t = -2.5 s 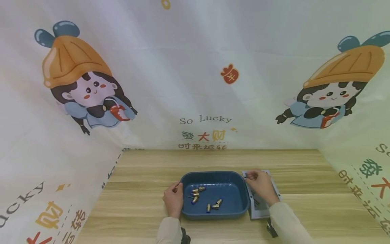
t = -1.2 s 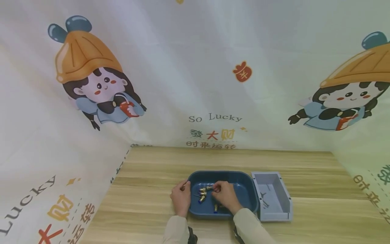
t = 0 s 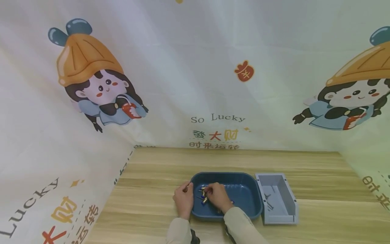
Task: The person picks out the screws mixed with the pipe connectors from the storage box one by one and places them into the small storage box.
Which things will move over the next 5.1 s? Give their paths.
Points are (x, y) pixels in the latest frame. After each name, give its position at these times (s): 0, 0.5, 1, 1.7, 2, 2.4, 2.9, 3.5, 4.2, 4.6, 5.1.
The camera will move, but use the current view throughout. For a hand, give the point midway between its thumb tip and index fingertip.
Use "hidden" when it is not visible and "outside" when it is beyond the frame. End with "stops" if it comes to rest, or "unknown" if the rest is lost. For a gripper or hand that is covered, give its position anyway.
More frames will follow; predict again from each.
small dark metal screw: (199, 197) (201, 198) (201, 198) (200, 201) (200, 201) (204, 198) (223, 187) (245, 183) (264, 184) stops
right hand: (201, 187) (198, 192) (197, 194) (199, 193) (200, 194) (203, 192) (222, 183) (242, 179) (260, 182) stops

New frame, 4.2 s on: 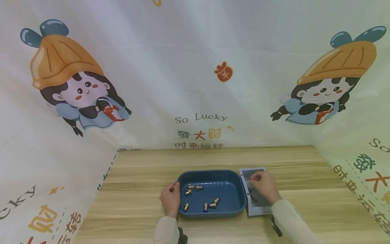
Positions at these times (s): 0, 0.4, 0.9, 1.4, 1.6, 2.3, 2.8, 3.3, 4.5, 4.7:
right hand: (243, 177) (245, 178) (244, 177) (241, 172) (238, 170) (220, 175) (208, 178) (197, 183) (187, 185) (188, 185)

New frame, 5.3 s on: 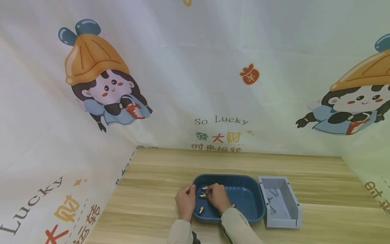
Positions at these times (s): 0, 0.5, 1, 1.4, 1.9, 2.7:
small dark metal screw: hidden (205, 192) (208, 192) (219, 184) (239, 179) (268, 184)
left hand: (189, 180) (189, 180) (189, 180) (190, 179) (190, 178) (183, 170)
right hand: (203, 188) (204, 191) (207, 187) (217, 180) (237, 175) (265, 182)

